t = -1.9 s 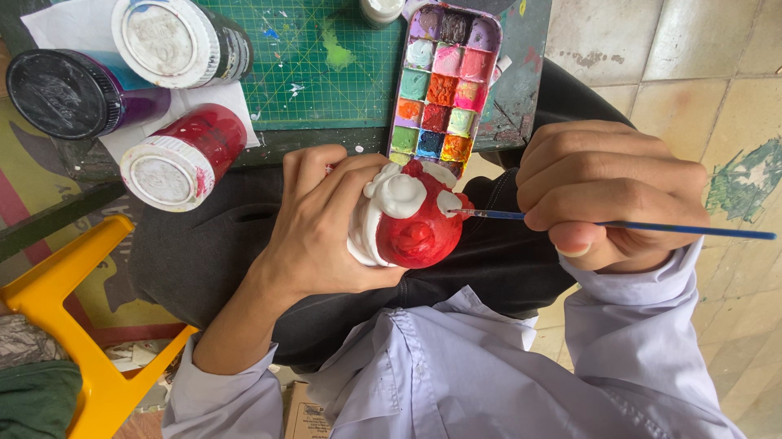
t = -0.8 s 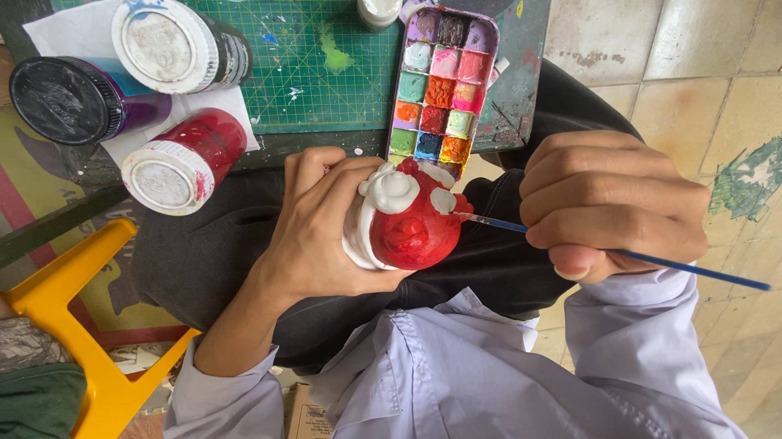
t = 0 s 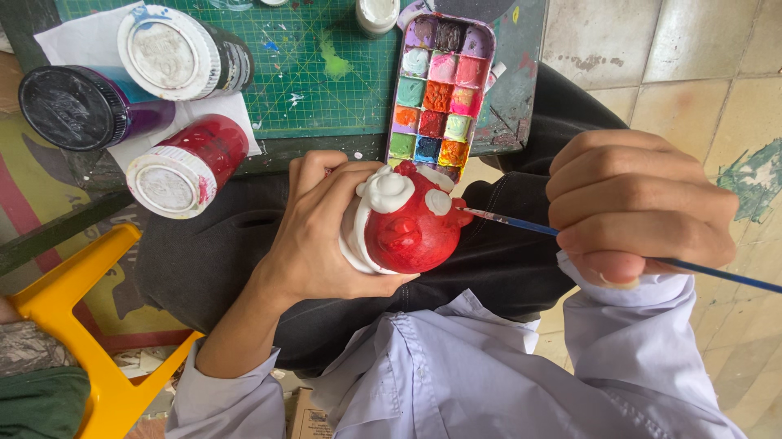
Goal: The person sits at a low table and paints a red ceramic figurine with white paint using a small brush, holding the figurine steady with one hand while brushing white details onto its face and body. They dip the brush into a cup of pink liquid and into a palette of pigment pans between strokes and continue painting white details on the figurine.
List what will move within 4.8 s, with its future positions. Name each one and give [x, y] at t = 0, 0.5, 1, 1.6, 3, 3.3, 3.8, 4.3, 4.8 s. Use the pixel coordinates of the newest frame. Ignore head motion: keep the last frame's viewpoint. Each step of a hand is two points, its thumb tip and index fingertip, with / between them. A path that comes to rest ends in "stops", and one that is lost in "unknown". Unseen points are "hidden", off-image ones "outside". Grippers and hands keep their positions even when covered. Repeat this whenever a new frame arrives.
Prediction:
red and white ceramic figurine: [403, 219] [405, 220] [409, 232] [416, 222] [416, 226] [416, 227] [419, 223] [434, 278] [435, 264]
thin blue paintbrush: [623, 250] [626, 249] [650, 168] [670, 182] [609, 104] [619, 117] [678, 225] [547, 18] outside
left hand: [408, 273]/[385, 174] [409, 272]/[386, 173] [402, 300]/[407, 177] [411, 287]/[408, 172] [411, 291]/[414, 175] [409, 291]/[414, 176] [414, 288]/[411, 175] [389, 311]/[459, 220] [393, 251]/[445, 229]
right hand: [615, 283]/[564, 227] [609, 285]/[558, 225] [763, 179]/[672, 158] [695, 206]/[638, 165] [622, 96]/[578, 109] [631, 108]/[585, 117] [652, 228]/[615, 184] [529, 14]/[525, 23] outside

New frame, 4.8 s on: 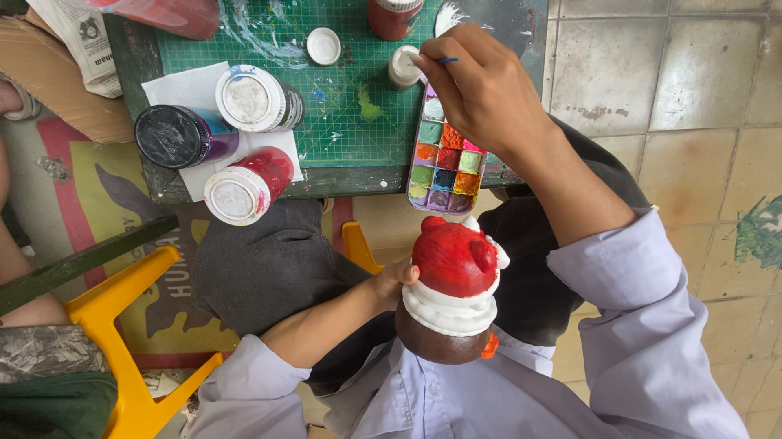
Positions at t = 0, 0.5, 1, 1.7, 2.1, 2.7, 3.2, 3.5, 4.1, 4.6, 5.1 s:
red and white ceramic figurine: [451, 288] [454, 271] [447, 256] [428, 209] [432, 200] [438, 177] [420, 201] stops
thin blue paintbrush: [433, 61] [422, 60] [559, 83] [531, 212] [543, 218] [625, 211] [611, 281] [605, 265] [640, 214] [632, 228] [610, 246]
left hand: [412, 272]/[460, 258] [403, 259]/[461, 246] [429, 282]/[463, 204] [400, 249]/[420, 163] [423, 262]/[433, 163] [453, 238]/[431, 133] [432, 253]/[408, 164] stops
right hand: [420, 64]/[432, 59] [415, 64]/[423, 58] [559, 79]/[547, 70] [545, 273]/[527, 243] [553, 279]/[536, 248] [653, 293]/[623, 242] [643, 327]/[577, 266] [628, 310]/[572, 252] [677, 240]/[614, 203] [655, 263]/[594, 218] [625, 273]/[578, 222]

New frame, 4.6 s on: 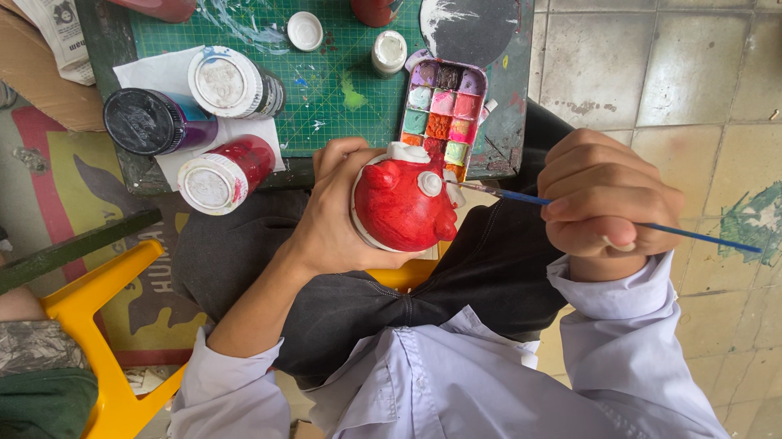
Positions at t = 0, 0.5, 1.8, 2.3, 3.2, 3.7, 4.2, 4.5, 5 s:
red and white ceramic figurine: [403, 199] [404, 197] [404, 190] [404, 191] [406, 209] [408, 220] [407, 232] stops
thin blue paintbrush: [604, 215] [581, 233] [573, 249] [577, 232] [581, 227] [593, 237] [601, 245] stops
left hand: [416, 250]/[393, 158] [414, 247]/[390, 157] [413, 238]/[387, 148] [413, 239]/[387, 150] [412, 269]/[410, 174] [403, 286]/[419, 183] [394, 293]/[426, 192] [392, 295]/[424, 194] [389, 302]/[435, 207]
right hand: [624, 249]/[568, 206] [594, 258]/[552, 210] [549, 285]/[526, 224] [564, 258]/[543, 212] [586, 249]/[551, 206] [604, 256]/[561, 212] [609, 276]/[559, 227] [610, 273]/[558, 223] [620, 262]/[564, 219]

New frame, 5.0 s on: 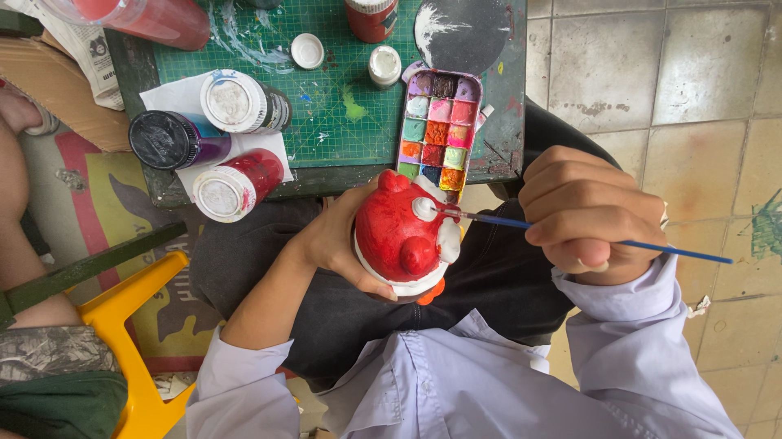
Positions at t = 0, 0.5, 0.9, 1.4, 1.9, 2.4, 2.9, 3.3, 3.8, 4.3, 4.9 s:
red and white ceramic figurine: [404, 237] [393, 265] [395, 291] [397, 289] [402, 285] [402, 284] [405, 292] [416, 291] [441, 277] [426, 268] [421, 278]
thin blue paintbrush: [582, 234] [609, 195] [597, 236] [607, 243] [608, 250] [612, 266] [485, 77] [417, 55] [406, 53] [520, 11] [601, 184]
left hand: [387, 301]/[431, 208] [354, 318]/[441, 249] [330, 310]/[437, 274] [333, 312]/[442, 265] [337, 310]/[443, 267] [341, 309]/[446, 263] [346, 310]/[449, 267] [362, 299]/[446, 232] [399, 281]/[465, 225] [383, 275]/[457, 218] [374, 282]/[446, 214]
right hand: [595, 250]/[548, 212] [671, 209]/[590, 200] [628, 252]/[557, 235] [623, 265]/[554, 239] [621, 279]/[556, 246] [615, 294]/[551, 254] [480, 71]/[469, 75] [403, 60]/[409, 52] [396, 57]/[399, 49] outside/[507, 25] [634, 196]/[572, 187]

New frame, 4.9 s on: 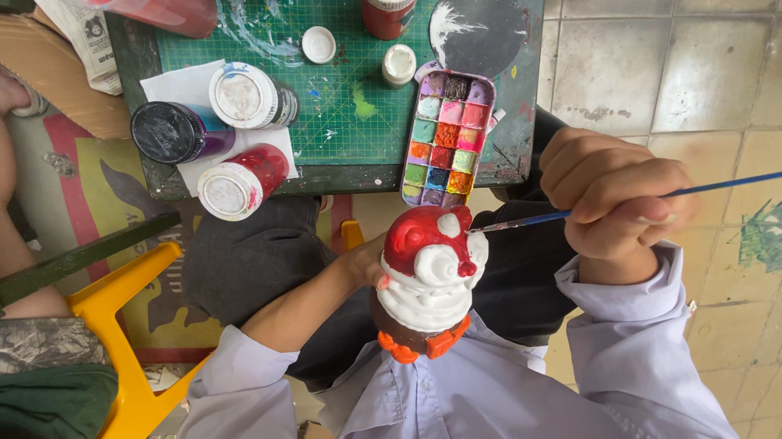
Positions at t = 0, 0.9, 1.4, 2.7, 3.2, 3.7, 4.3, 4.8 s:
red and white ceramic figurine: [428, 282] [427, 287] [426, 287] [422, 291] [426, 290] [401, 240] [383, 185] [388, 196]
thin blue paintbrush: [626, 202] [616, 211] [596, 227] [602, 244] [602, 240] [550, 139] [508, 122] [509, 138]
left hand: [382, 286]/[454, 218] [388, 290]/[454, 232] [389, 293]/[455, 239] [389, 290]/[451, 247] [388, 293]/[451, 257] [350, 231]/[431, 191] [323, 189]/[376, 156] [366, 217]/[395, 162]
right hand: [661, 218]/[593, 203] [620, 230]/[560, 212] [597, 244]/[549, 220] [603, 261]/[550, 234] [596, 261]/[550, 231] [569, 169]/[545, 136] [411, 266]/[456, 148] [420, 263]/[476, 163]

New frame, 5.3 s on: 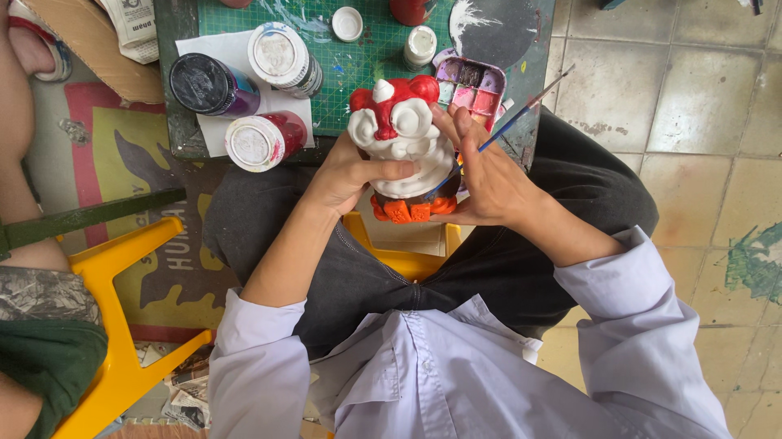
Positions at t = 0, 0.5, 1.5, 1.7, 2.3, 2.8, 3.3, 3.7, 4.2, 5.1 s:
red and white ceramic figurine: [402, 151] [400, 155] [420, 180] [420, 181] [421, 184] [415, 187] [411, 180] [406, 178] [416, 208] [416, 211]
thin blue paintbrush: [507, 126] [541, 149] [540, 205] [542, 203] [540, 218] [539, 60] [454, 44] [455, 38] [570, 176] [562, 181]
left hand: [406, 173]/[408, 116] [424, 185]/[407, 129] [420, 219]/[410, 147] [421, 220]/[410, 148] [421, 223]/[412, 151] [424, 219]/[403, 149] [421, 212]/[397, 143] [413, 213]/[396, 144] [418, 246]/[431, 172] [417, 250]/[440, 181]
right hand: [427, 218]/[472, 125] [445, 250]/[519, 148] [535, 220]/[514, 198] [531, 217]/[513, 193] [552, 221]/[526, 197] [531, 56]/[521, 54] [447, 44]/[456, 42] [453, 34]/[459, 35] [597, 188]/[562, 168] [559, 193]/[531, 176]

